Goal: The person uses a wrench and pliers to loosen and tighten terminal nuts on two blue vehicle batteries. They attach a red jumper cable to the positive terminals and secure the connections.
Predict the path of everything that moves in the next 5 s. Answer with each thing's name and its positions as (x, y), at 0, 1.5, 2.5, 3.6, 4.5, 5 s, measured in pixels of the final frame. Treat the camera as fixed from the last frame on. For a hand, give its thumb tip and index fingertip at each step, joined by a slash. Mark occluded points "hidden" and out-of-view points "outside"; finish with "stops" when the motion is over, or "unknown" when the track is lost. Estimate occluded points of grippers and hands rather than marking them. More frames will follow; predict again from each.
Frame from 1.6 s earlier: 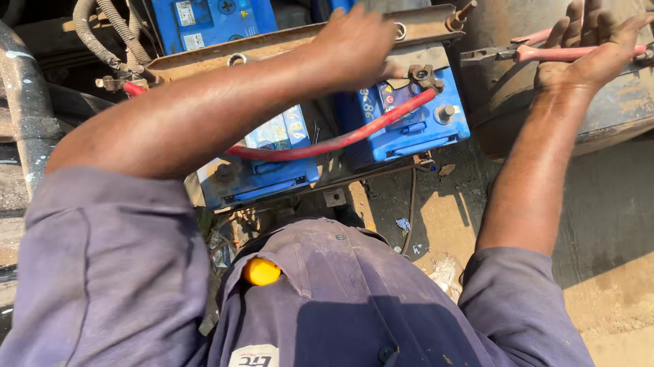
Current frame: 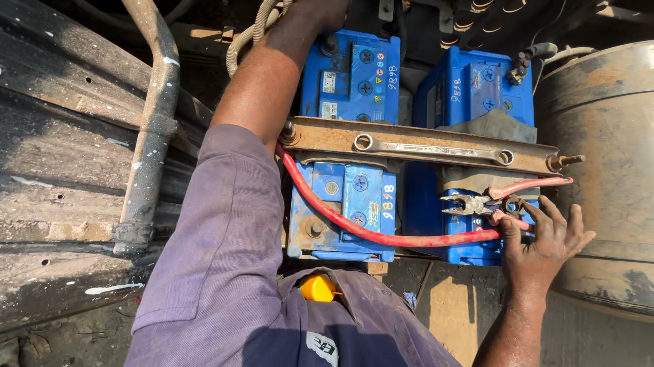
red-handled pliers: (499, 204) (517, 203) (517, 203) (517, 203) (517, 203) (498, 201)
right hand: (504, 218)/(523, 212) (342, 54)/(356, 28) (323, 49)/(342, 33) (330, 57)/(339, 42) (517, 165)/(523, 145) (509, 223)/(516, 206)

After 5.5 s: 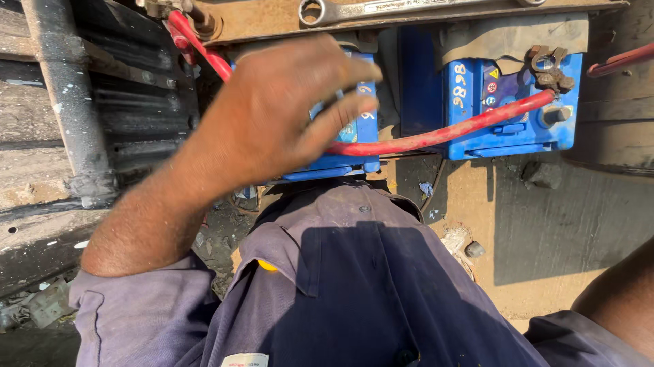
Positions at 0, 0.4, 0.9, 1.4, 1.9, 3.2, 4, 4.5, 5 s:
red-handled pliers: (628, 61) outside outside outside hidden hidden outside outside outside
small open-ended wrench: hidden (380, 99) (380, 99) (364, 129) (348, 158) outside outside outside outside
left hand: (369, 103)/(368, 68) (400, 179)/(410, 153) (378, 115)/(375, 116) (401, 128)/(400, 121) (324, 189)/(342, 165) outside outside outside outside
right hand: (579, 112)/(600, 83) (645, 82)/(630, 51) (653, 77)/(624, 39) (593, 3)/outside unknown

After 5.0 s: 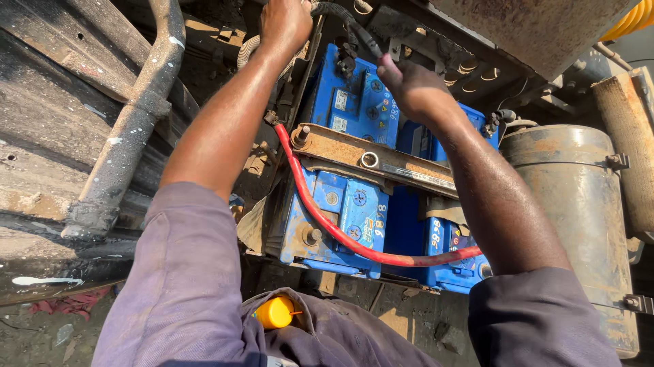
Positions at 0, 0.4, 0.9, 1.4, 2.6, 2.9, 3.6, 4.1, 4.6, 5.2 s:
red-handled pliers: (383, 61) (406, 63) (412, 54) (448, 26) (381, 46) (397, 43) (409, 46) (386, 57) (388, 109) (384, 95)
small open-ended wrench: (319, 37) (331, 64) (335, 70) (332, 52) (334, 50) (334, 60) (329, 49) (326, 34) (316, 75) (314, 74)
left hand: (316, 8)/(308, 9) (324, 74)/(319, 74) (328, 75)/(324, 73) (327, 55)/(327, 48) (329, 49)/(331, 41) (327, 61)/(331, 51) (325, 51)/(325, 43) (321, 34)/(319, 30) (315, 84)/(305, 82) (308, 86)/(298, 79)
right hand: (384, 66)/(397, 90) (407, 91)/(423, 67) (397, 73)/(416, 56) (423, 43)/(456, 0) (375, 82)/(394, 53) (390, 77)/(412, 43) (403, 79)/(422, 45) (381, 100)/(396, 68) (382, 135)/(403, 114) (381, 123)/(403, 100)

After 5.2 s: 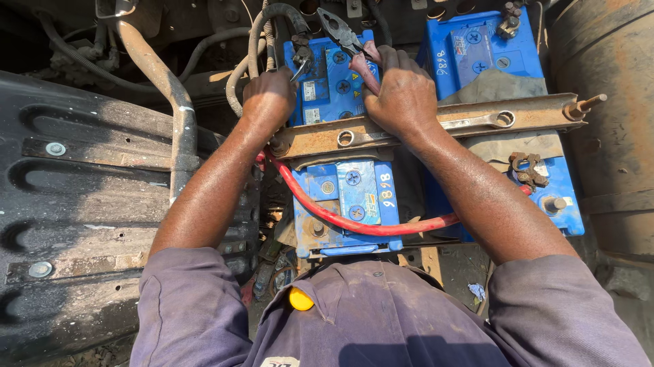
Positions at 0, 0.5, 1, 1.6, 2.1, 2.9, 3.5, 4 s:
red-handled pliers: (360, 58) (369, 53) (372, 54) (376, 51) (377, 50) (379, 51) (378, 54) (379, 56)
small open-ended wrench: (297, 72) (283, 44) (266, 12) (290, 56) (294, 46) (267, 31) (282, 81) (322, 20)
left hand: (297, 86)/(288, 84) (325, 20)/(317, 10) (288, 22)/(283, 20) (309, 71)/(299, 53) (305, 63)/(311, 54) (305, 37)/(294, 42) (300, 80)/(295, 78) (333, 24)/(325, 23)

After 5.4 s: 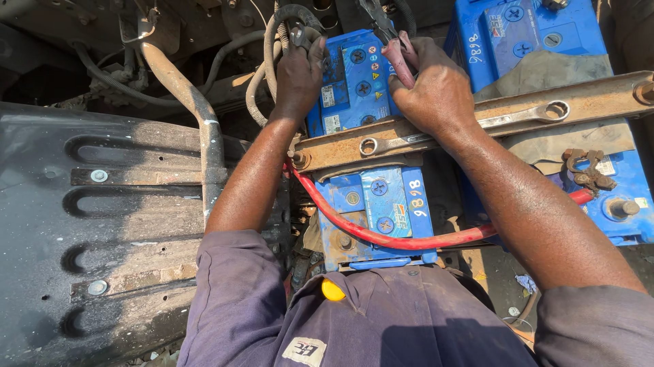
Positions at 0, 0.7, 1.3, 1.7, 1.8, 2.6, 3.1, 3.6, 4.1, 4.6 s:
red-handled pliers: (395, 50) (398, 48) (401, 46) (400, 44) (401, 44) (402, 43) (405, 44) (407, 40) stops
small open-ended wrench: (301, 39) (312, 11) (306, 25) (301, 35) (301, 41) (284, 25) (305, 29) (304, 31) (303, 32) hidden
left hand: (321, 43)/(319, 44) (327, 8)/(317, 20) (345, 21)/(343, 14) (320, 35)/(318, 36) (322, 40)/(320, 37) (309, 28)/(309, 35) (325, 37)/(322, 31) outside/(334, 8) (325, 36)/(322, 37) unknown

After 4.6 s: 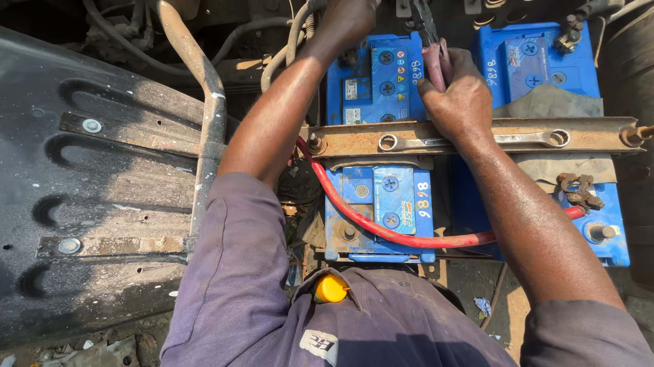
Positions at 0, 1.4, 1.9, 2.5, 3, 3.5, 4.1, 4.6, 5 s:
red-handled pliers: (434, 54) (443, 55) (438, 57) (446, 69) (451, 83) (451, 78) (420, 63) hidden hidden
small open-ended wrench: hidden hidden (340, 43) hidden hidden hidden (289, 121) (252, 228) (289, 161)
right hand: (420, 83)/(446, 53) (429, 80)/(451, 56) (423, 82)/(448, 59) (428, 88)/(450, 57) (433, 86)/(451, 80) (436, 76)/(455, 86) (419, 82)/(426, 67) (525, 91)/(522, 82) (628, 187)/(630, 165)

